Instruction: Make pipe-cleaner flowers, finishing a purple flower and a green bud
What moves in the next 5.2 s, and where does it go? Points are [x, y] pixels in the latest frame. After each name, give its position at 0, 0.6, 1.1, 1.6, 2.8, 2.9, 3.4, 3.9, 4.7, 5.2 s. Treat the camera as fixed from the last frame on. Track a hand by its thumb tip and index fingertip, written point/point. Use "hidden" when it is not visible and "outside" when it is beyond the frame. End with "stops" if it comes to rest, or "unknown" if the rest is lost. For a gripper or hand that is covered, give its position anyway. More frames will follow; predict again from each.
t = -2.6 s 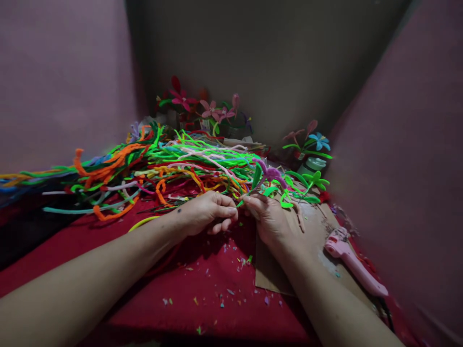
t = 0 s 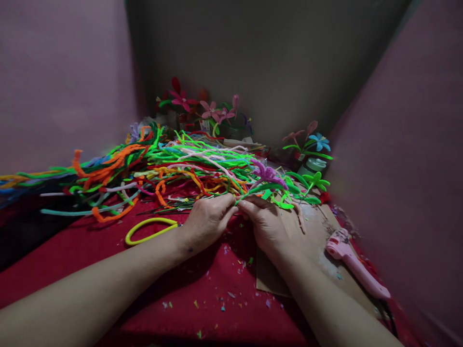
left hand: [237, 209]/[236, 214] [244, 202]/[233, 212] [240, 208]/[242, 212] [239, 210]/[240, 209] [244, 205]/[240, 216] [242, 209]/[240, 212] [244, 206]/[240, 215] [241, 208]/[239, 215] stops
right hand: [242, 203]/[239, 204] [242, 202]/[236, 198] [241, 207]/[240, 200] [243, 202]/[240, 198] [244, 200]/[241, 200] [244, 200]/[240, 200] [242, 200]/[235, 197] [244, 203]/[238, 193] [242, 202]/[242, 200] [244, 198]/[241, 204]

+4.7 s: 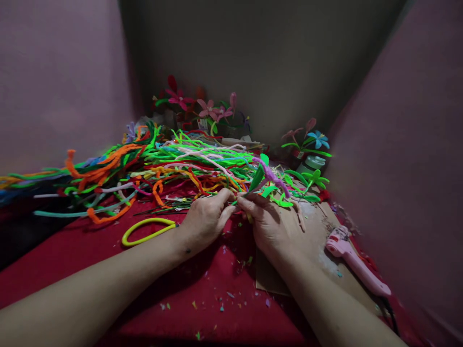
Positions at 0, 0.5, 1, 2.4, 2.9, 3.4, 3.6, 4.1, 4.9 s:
left hand: [236, 208]/[237, 207] [236, 206]/[237, 207] [236, 202]/[233, 212] [241, 204]/[239, 215] [239, 202]/[236, 212] [243, 203]/[243, 218] [239, 209]/[240, 211] [243, 205]/[239, 214] [241, 207]/[245, 211]

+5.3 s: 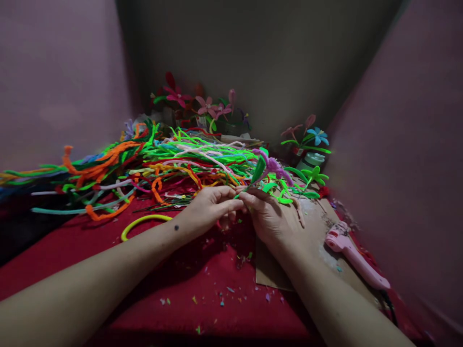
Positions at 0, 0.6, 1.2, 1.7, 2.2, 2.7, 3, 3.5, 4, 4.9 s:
left hand: [243, 203]/[239, 213] [239, 195]/[234, 207] [242, 197]/[240, 211] [232, 203]/[231, 209] [241, 197]/[233, 207] [241, 201]/[238, 207] [238, 201]/[238, 209] [241, 199]/[236, 206] [242, 204]/[241, 206] [239, 203]/[237, 208]
right hand: [242, 195]/[239, 194] [238, 197]/[238, 200] [241, 195]/[238, 197] [236, 198]/[234, 199] [237, 197]/[230, 198] [239, 193]/[238, 200] [236, 195]/[234, 203] [240, 195]/[233, 195] unknown

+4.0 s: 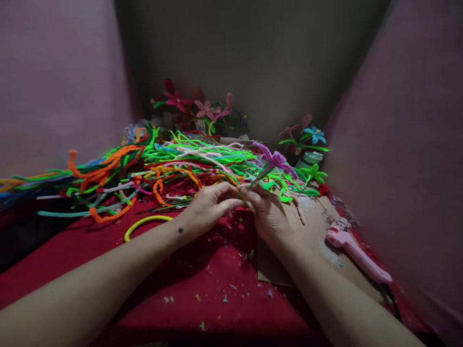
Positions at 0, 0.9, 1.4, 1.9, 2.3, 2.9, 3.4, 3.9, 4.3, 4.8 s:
purple pipe-cleaner flower with green leaf and stem: [267, 168] [269, 170] [272, 165] [272, 167] [273, 167] [272, 176] [272, 169] stops
left hand: [242, 202]/[241, 204] [240, 201]/[237, 206] [242, 204]/[237, 210] [241, 203]/[239, 210] [242, 205]/[242, 212] [237, 201]/[235, 209] [242, 202]/[236, 211] [240, 201]/[238, 215] [243, 203]/[242, 211] [238, 206]/[237, 207]

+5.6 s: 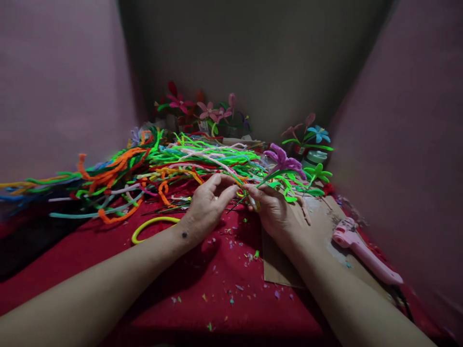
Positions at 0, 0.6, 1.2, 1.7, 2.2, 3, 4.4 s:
left hand: [235, 189]/[238, 185] [241, 204]/[240, 204] [247, 198]/[240, 205] [245, 201]/[244, 209] [247, 200]/[245, 201] [246, 203]/[243, 211] [246, 202]/[242, 209]
right hand: [249, 188]/[248, 194] [247, 190]/[247, 195] [246, 192]/[241, 185] unknown

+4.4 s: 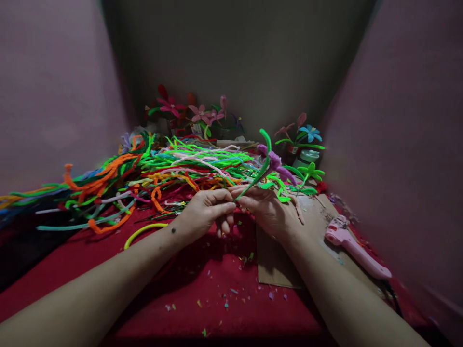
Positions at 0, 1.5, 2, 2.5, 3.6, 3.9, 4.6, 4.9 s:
purple pipe-cleaner flower with green leaf and stem: [267, 167] [272, 170] [278, 170] [271, 169] [276, 168] [278, 169] [267, 169] [262, 169]
left hand: [238, 206]/[235, 213] [240, 207]/[235, 212] [238, 206]/[236, 215] [236, 201]/[232, 209] [238, 205]/[233, 213] [237, 211]/[235, 220] [237, 209]/[238, 210] [239, 213]/[245, 213]

